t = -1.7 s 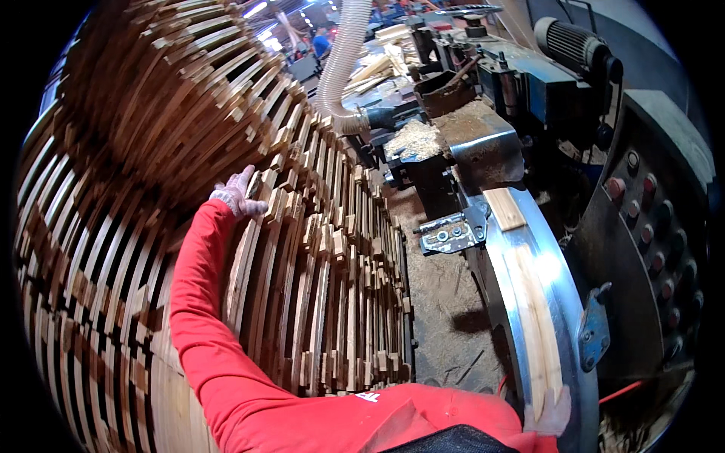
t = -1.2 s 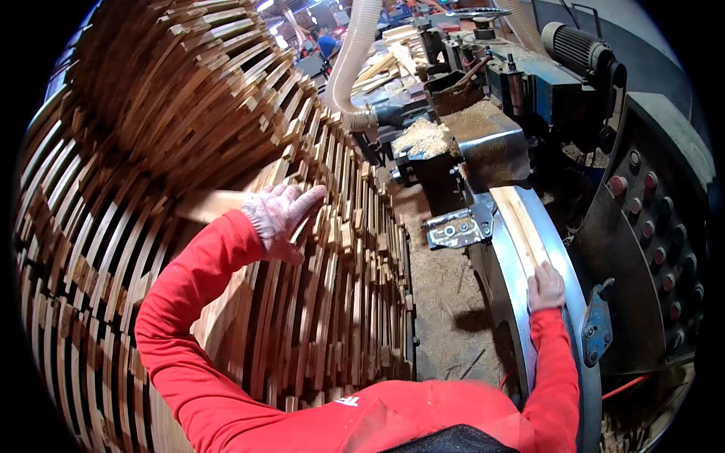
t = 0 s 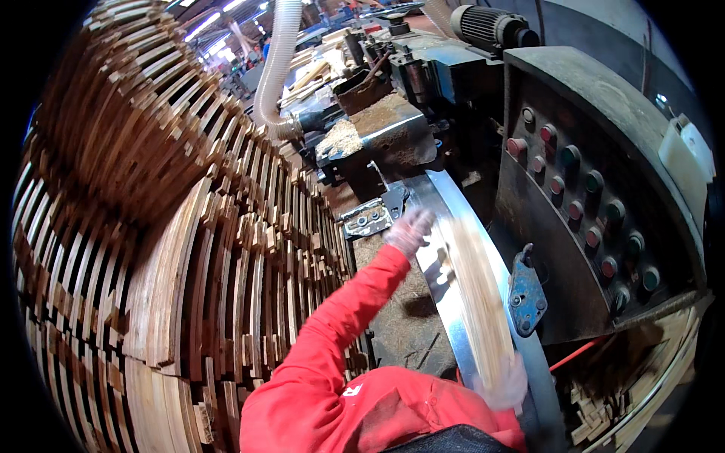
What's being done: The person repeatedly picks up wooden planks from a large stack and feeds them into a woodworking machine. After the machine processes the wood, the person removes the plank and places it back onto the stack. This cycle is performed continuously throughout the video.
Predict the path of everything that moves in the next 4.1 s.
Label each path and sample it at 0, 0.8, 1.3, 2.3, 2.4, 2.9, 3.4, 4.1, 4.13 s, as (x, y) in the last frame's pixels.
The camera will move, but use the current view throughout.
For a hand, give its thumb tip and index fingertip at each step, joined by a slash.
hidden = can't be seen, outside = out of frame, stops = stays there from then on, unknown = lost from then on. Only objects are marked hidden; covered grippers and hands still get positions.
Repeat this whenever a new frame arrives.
wooden plank: (481, 304) (477, 311) (435, 209) hidden hidden hidden hidden hidden hidden
wooden plank: hidden (181, 218) (143, 196) (428, 165) (422, 166) (479, 322) (438, 209) hidden hidden
wooden plank: hidden hidden hidden hidden hidden (176, 212) (202, 158) (452, 213) (448, 198)
left hand: (429, 214)/(430, 215) (170, 245)/(162, 244) (121, 154)/(117, 131) (224, 191)/(197, 176) (190, 220)/(164, 213) (168, 244)/(160, 229) (164, 134)/(160, 123) (420, 275)/(410, 258) (406, 279)/(396, 260)
right hand: (481, 377)/(505, 357) (480, 384)/(490, 374) (436, 240)/(439, 230) (441, 248)/(462, 221) (435, 237)/(451, 207) (476, 366)/(487, 350) (442, 237)/(448, 221) (468, 308)/(491, 280) (466, 295)/(487, 268)

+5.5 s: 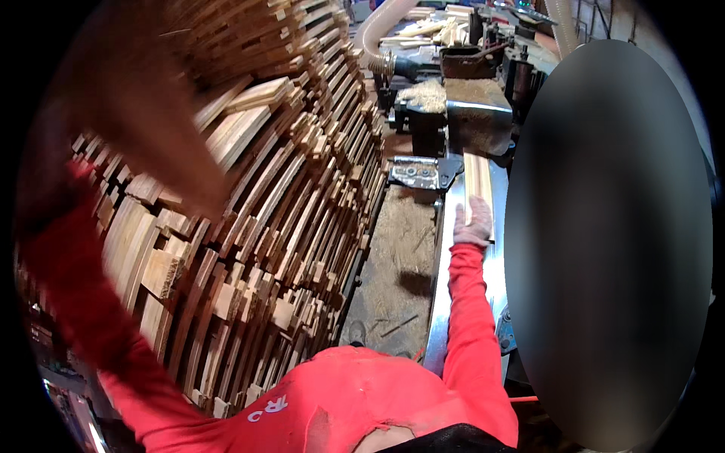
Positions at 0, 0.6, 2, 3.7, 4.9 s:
wooden plank: (136, 113) (465, 302) (448, 181) hidden hidden
wooden plank: hidden hidden (43, 234) (459, 209) hidden
wooden plank: hidden hidden hidden (93, 292) (462, 150)
left hand: (133, 84)/(120, 35) (447, 277)/(444, 275) unknown
right hand: (444, 211)/(456, 197) (444, 376)/(469, 364) (429, 214)/(440, 197) (454, 268)/(474, 252) (449, 236)/(477, 221)

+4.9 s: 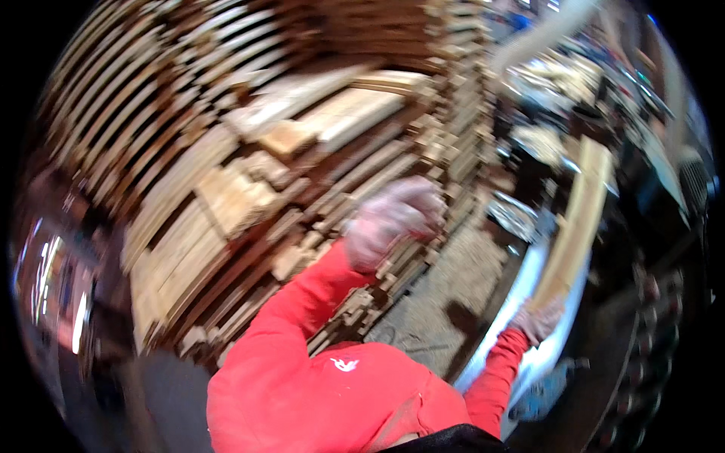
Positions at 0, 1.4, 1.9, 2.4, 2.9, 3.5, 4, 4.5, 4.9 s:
wooden plank: hidden (551, 204) (575, 263) (548, 277) (548, 273) hidden hidden hidden hidden
wooden plank: hidden hidden hidden hidden (144, 192) (552, 232) (584, 267) (552, 270) (547, 284)
left hand: (395, 212)/(418, 192) (551, 250)/(550, 243) (474, 307)/(487, 276) (156, 192)/(164, 189) (115, 196)/(123, 215) (547, 262)/(547, 252) (536, 155)/(537, 146) (171, 192)/(168, 200) (147, 194)/(147, 205)
right hand: (529, 299)/(559, 298) (487, 323)/(533, 316) (512, 340)/(540, 341) (501, 350)/(528, 344) (520, 324)/(538, 316) (482, 339)/(527, 328) (522, 344)/(546, 350) (523, 324)/(544, 319) (521, 346)/(537, 338)

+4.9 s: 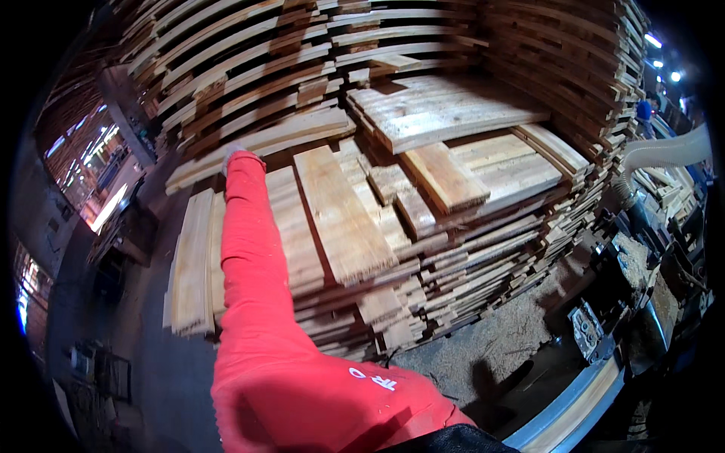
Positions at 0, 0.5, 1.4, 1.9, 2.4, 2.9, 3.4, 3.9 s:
wooden plank: (578, 408) (604, 397) hidden hidden hidden hidden hidden hidden
wooden plank: (258, 145) (570, 157) (626, 367) (531, 442) (593, 394) hidden hidden hidden
wooden plank: hidden hidden hidden hidden (247, 230) (620, 369) (598, 408) (589, 397)
left hand: (238, 133)/(232, 144) (530, 134)/(536, 106) (515, 196)/(514, 170) (318, 151)/(306, 147) (256, 185)/(274, 190) (592, 410)/(597, 406) (541, 424)/(542, 410) (229, 121)/(208, 114)
right hand: (527, 447)/(542, 447) (561, 384)/(593, 379) (566, 410)/(585, 417) outside (561, 405)/(571, 401) (501, 435)/(540, 444) outside (510, 438)/(536, 442)

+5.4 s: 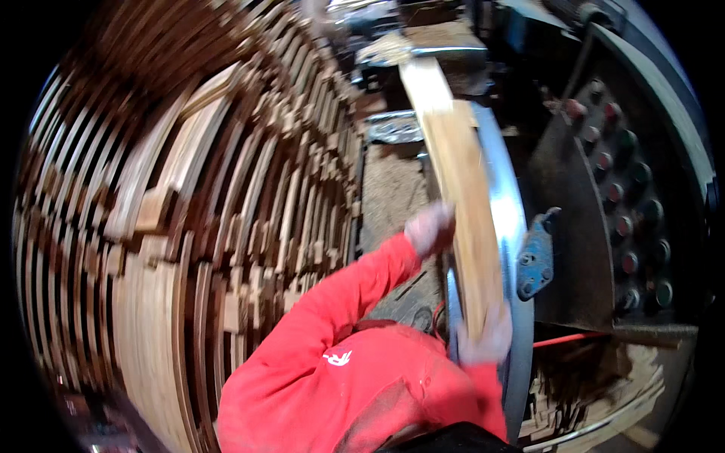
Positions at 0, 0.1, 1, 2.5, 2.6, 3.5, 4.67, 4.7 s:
wooden plank: (461, 198) (487, 297) (474, 169) hidden hidden hidden hidden hidden
wooden plank: hidden hidden (160, 133) (500, 197) (498, 139) (477, 173) hidden hidden
wooden plank: hidden hidden hidden (131, 151) (131, 151) (174, 102) (493, 117) (496, 114)
left hand: (450, 205)/(465, 216) (474, 279)/(462, 286) (168, 152)/(152, 137) (463, 127)/(461, 132) (411, 75)/(411, 66) (151, 161)/(143, 142) (395, 59)/(394, 57) (362, 42)/(362, 38)
right hand: (462, 325)/(497, 300) (466, 382)/(494, 371) (464, 261)/(489, 239) (474, 291)/(506, 272) (481, 241)/(513, 224) (470, 258)/(476, 253) (479, 232)/(508, 213) (482, 216)/(509, 197)

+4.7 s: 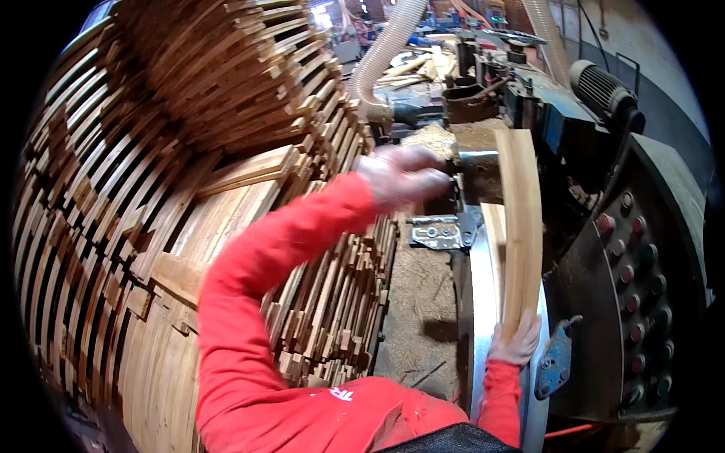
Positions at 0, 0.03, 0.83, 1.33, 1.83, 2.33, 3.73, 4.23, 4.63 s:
wooden plank: (522, 226) (525, 223) (508, 297) (512, 254) hidden hidden hidden hidden hidden
wooden plank: hidden hidden (204, 188) (301, 108) (523, 344) (499, 212) hidden hidden hidden
wooden plank: hidden hidden hidden hidden hidden hidden (499, 315) (512, 215) (501, 293)
left hand: (446, 185)/(443, 177) (418, 164)/(414, 154) (185, 218)/(184, 199) (270, 96)/(282, 77) (523, 300)/(507, 308) (201, 187)/(188, 177) (500, 320)/(490, 331) (307, 173)/(327, 144) (255, 179)/(270, 145)
right hand: (502, 335)/(530, 317) (505, 319)/(532, 301) (508, 381)/(527, 369) (472, 273)/(490, 253) (492, 419)/(520, 399) (499, 295)/(519, 276) (481, 413)/(510, 396) (504, 305)/(527, 288) (481, 395)/(509, 376)

